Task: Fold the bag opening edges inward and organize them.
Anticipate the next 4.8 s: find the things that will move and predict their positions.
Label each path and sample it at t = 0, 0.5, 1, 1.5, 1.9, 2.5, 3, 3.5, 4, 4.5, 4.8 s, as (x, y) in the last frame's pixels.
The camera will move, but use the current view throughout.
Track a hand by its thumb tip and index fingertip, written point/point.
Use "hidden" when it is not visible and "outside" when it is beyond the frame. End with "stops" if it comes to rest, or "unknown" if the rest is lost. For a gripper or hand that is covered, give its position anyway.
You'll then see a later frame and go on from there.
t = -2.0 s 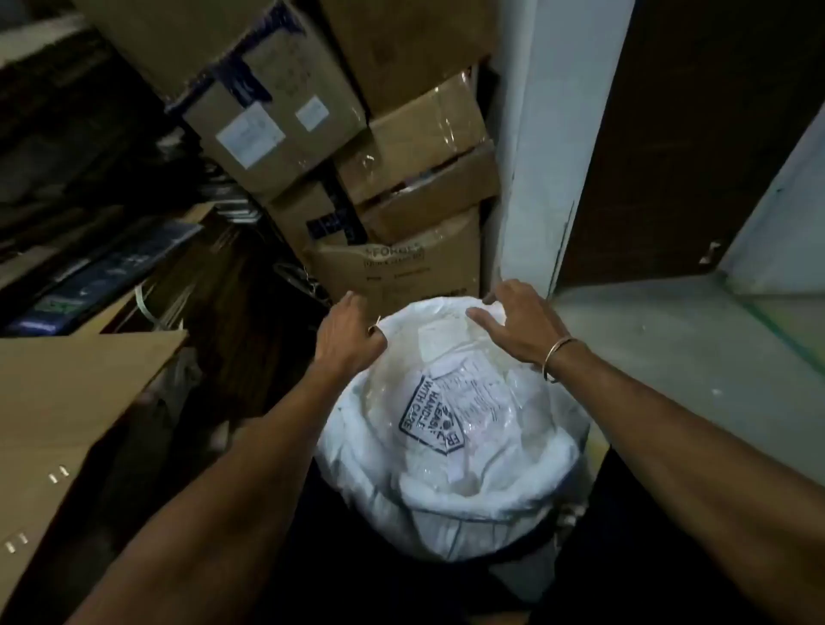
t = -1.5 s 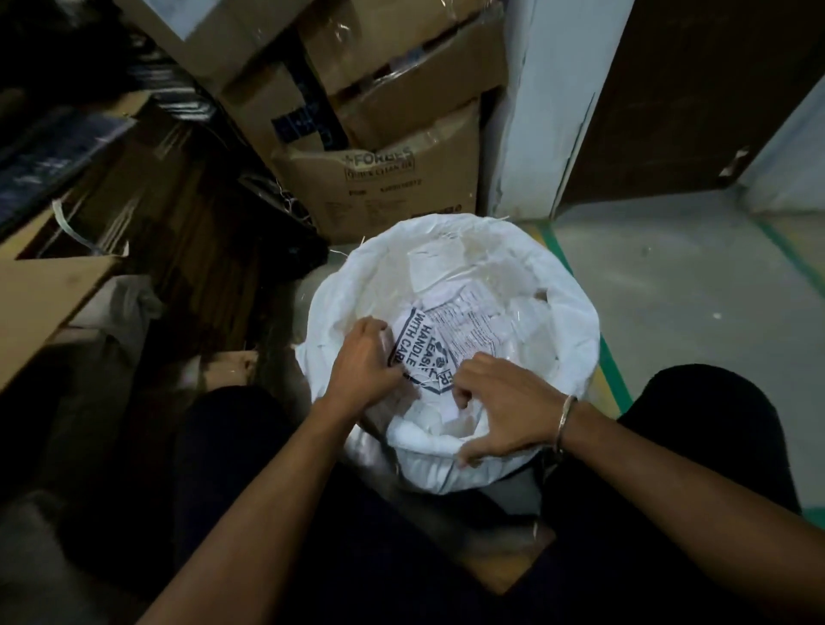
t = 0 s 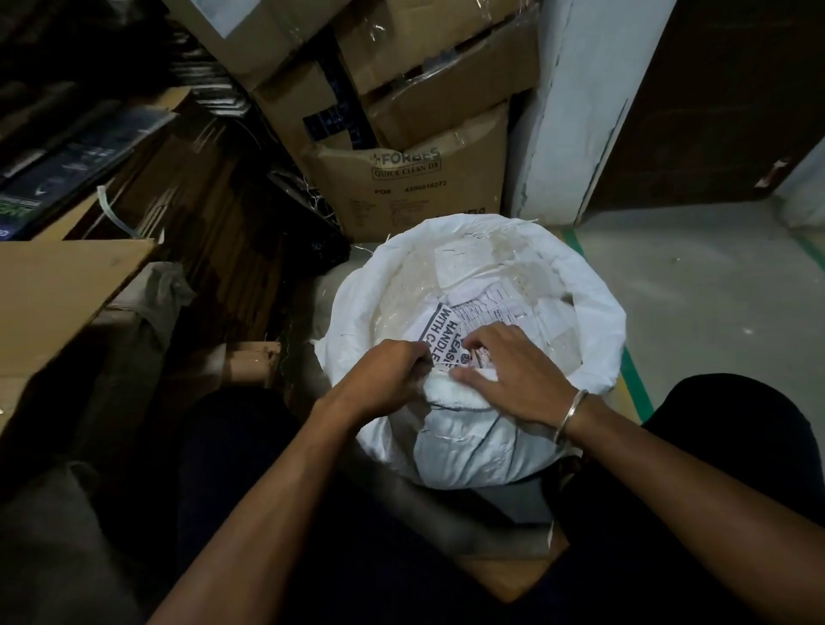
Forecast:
left hand: (422, 369)/(423, 374) (382, 356)/(395, 351) (370, 326)/(356, 340) (359, 343)/(351, 316) (339, 321)/(332, 305) (334, 269)/(341, 269) (360, 262)/(362, 262) (400, 262)/(391, 254) (425, 248)/(424, 245) (459, 238)/(464, 219) (449, 224)/(456, 217)
right hand: (453, 372)/(465, 353) (450, 372)/(448, 375) (404, 349)/(420, 370) (393, 311)/(353, 307) (378, 269)/(347, 275) (386, 257)/(369, 251) (410, 238)/(399, 237) (427, 241)/(426, 237) (461, 221)/(454, 215) (494, 238)/(492, 219) (519, 233)/(523, 231)

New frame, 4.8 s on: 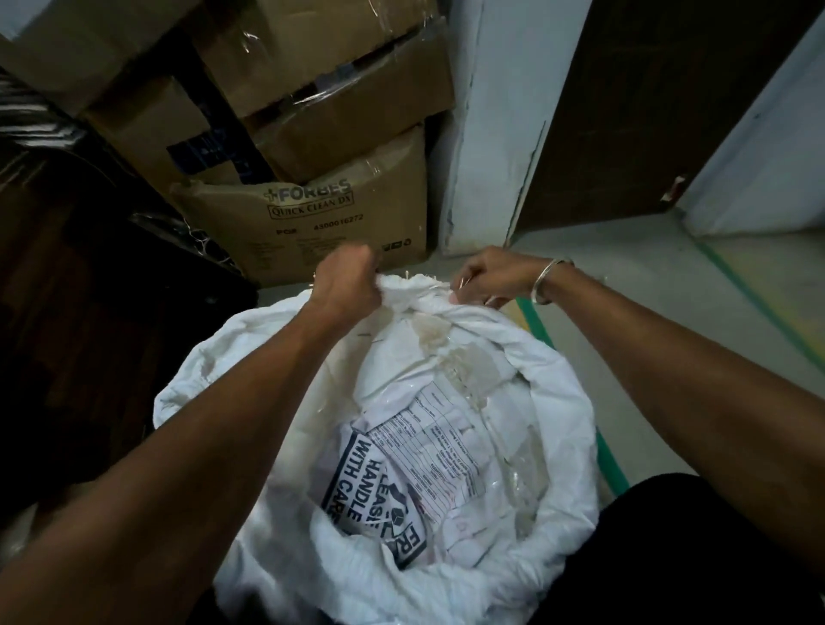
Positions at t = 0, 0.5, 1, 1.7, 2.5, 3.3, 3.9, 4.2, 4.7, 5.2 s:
white woven sack: (400, 457) (397, 466) (396, 479) (404, 494) (393, 485) (399, 532) (405, 557) (413, 548) (410, 577) (397, 612)
left hand: (364, 290)/(371, 282) (423, 303)/(426, 290) (467, 311)/(466, 314) (502, 331)/(508, 315) (632, 509)/(589, 426) (458, 525)/(444, 568) (362, 538)/(376, 536) outside/(328, 578) (276, 573)/(283, 531) (176, 401)/(179, 387)
right hand: (453, 298)/(457, 293) (492, 313)/(487, 304) (503, 334)/(513, 331) (545, 423)/(558, 394) (572, 422)/(581, 419) (565, 420)/(615, 389) (459, 525)/(479, 459) (440, 518)/(455, 500) (409, 517)/(459, 517) (315, 539)/(301, 532)

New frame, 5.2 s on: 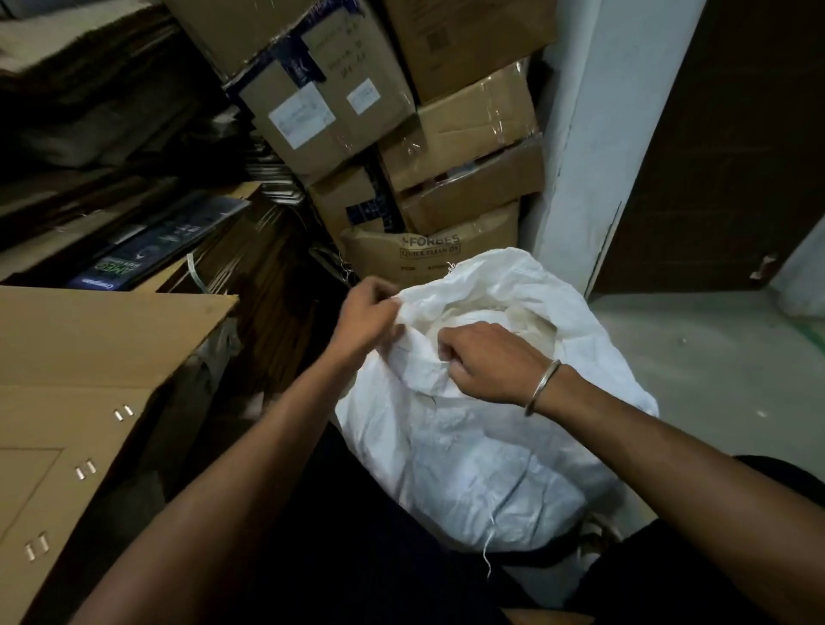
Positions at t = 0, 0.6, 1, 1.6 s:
white woven sack: (487, 419) (479, 396) (471, 400) (480, 390)
left hand: (397, 303)/(397, 300) (358, 300)/(356, 290) (338, 269)/(332, 274) (298, 218)/(297, 220)
right hand: (456, 362)/(450, 358) (436, 308)/(423, 298) (383, 274)/(396, 262) (376, 232)/(386, 230)

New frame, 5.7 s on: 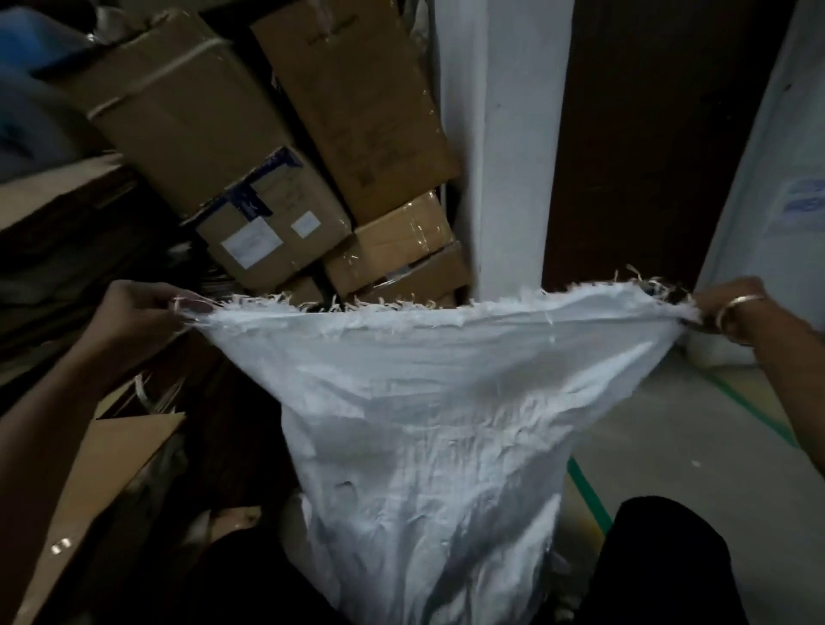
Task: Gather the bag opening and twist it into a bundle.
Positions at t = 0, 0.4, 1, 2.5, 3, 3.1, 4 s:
white woven sack: hidden (415, 485) (408, 476) (391, 449) (401, 458) (401, 459) (401, 447)

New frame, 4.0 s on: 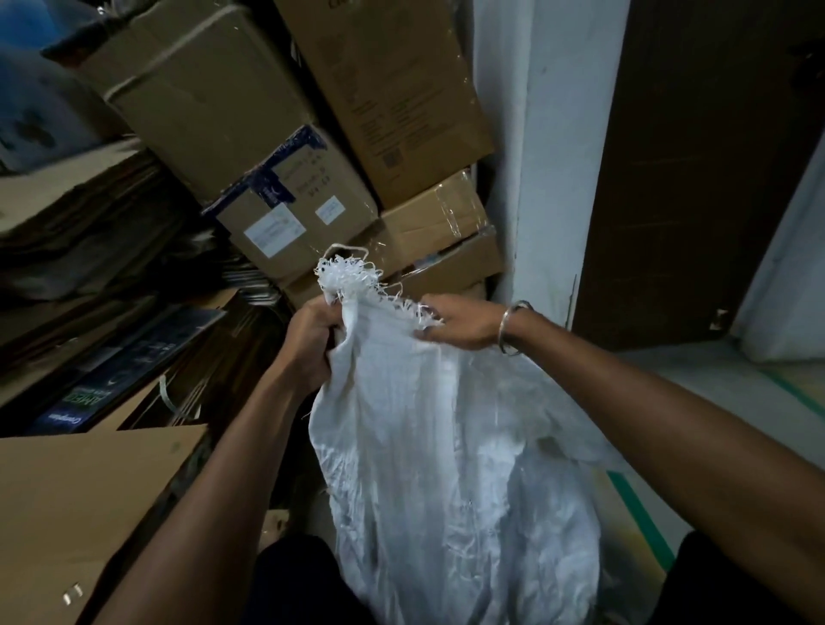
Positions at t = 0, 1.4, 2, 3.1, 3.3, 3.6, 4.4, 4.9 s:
white woven sack: (445, 477) (460, 486) (463, 493) (462, 494) (462, 496) (461, 486) (463, 486) (473, 484)
left hand: (348, 325)/(357, 315) (383, 330)/(378, 329) (439, 365)/(451, 355) (403, 367)/(418, 340) (403, 372)/(416, 343) (405, 363)/(418, 341) (410, 370)/(424, 340) (465, 341)/(463, 329)
right hand: (413, 338)/(423, 322) (449, 339)/(463, 351) (445, 355)/(455, 339) (454, 391)/(464, 381) (468, 389)/(476, 385) (474, 349)/(481, 330) (486, 355)/(495, 354) (468, 341)/(478, 336)

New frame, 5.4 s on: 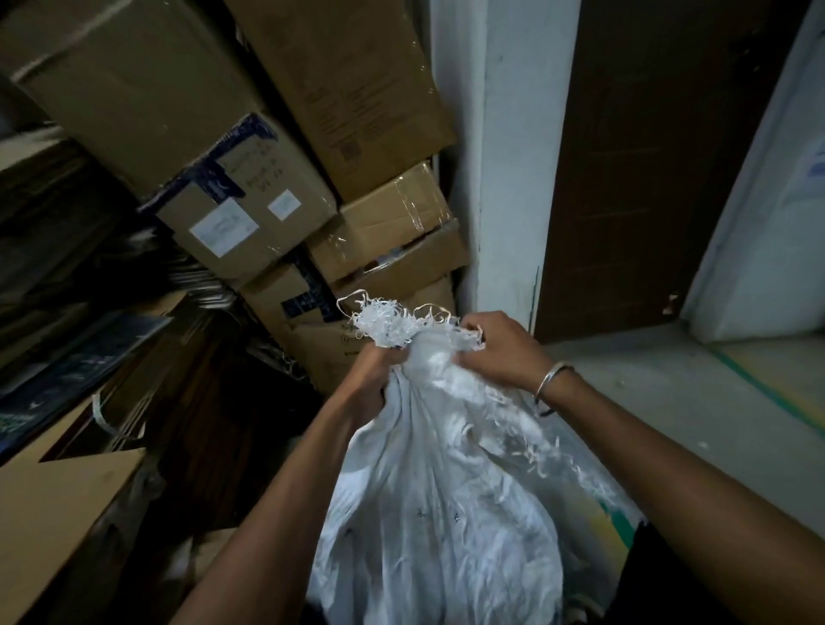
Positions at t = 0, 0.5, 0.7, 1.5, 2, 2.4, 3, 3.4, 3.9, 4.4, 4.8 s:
white woven sack: (438, 496) (434, 505) (435, 500) (441, 499) (445, 503) (440, 495) (442, 499) (440, 508) (444, 514) (444, 507) (454, 520)
left hand: (416, 357)/(427, 344) (398, 358)/(404, 341) (394, 371)/(405, 354) (408, 388)/(419, 360) (402, 359)/(403, 366) (421, 365)/(426, 349) (423, 369)/(431, 369) (437, 371)/(437, 353) (446, 349)/(459, 363) (446, 362)/(442, 343) (437, 363)/(445, 357)
right hand: (459, 355)/(463, 348) (464, 424)/(452, 423) (455, 398)/(461, 379) (455, 338)/(463, 346) (418, 397)/(448, 380) (443, 333)/(461, 342) (443, 367)/(457, 367) (441, 399)/(439, 373) (458, 407)/(446, 409) (484, 400)/(484, 391) (455, 394)/(459, 401)

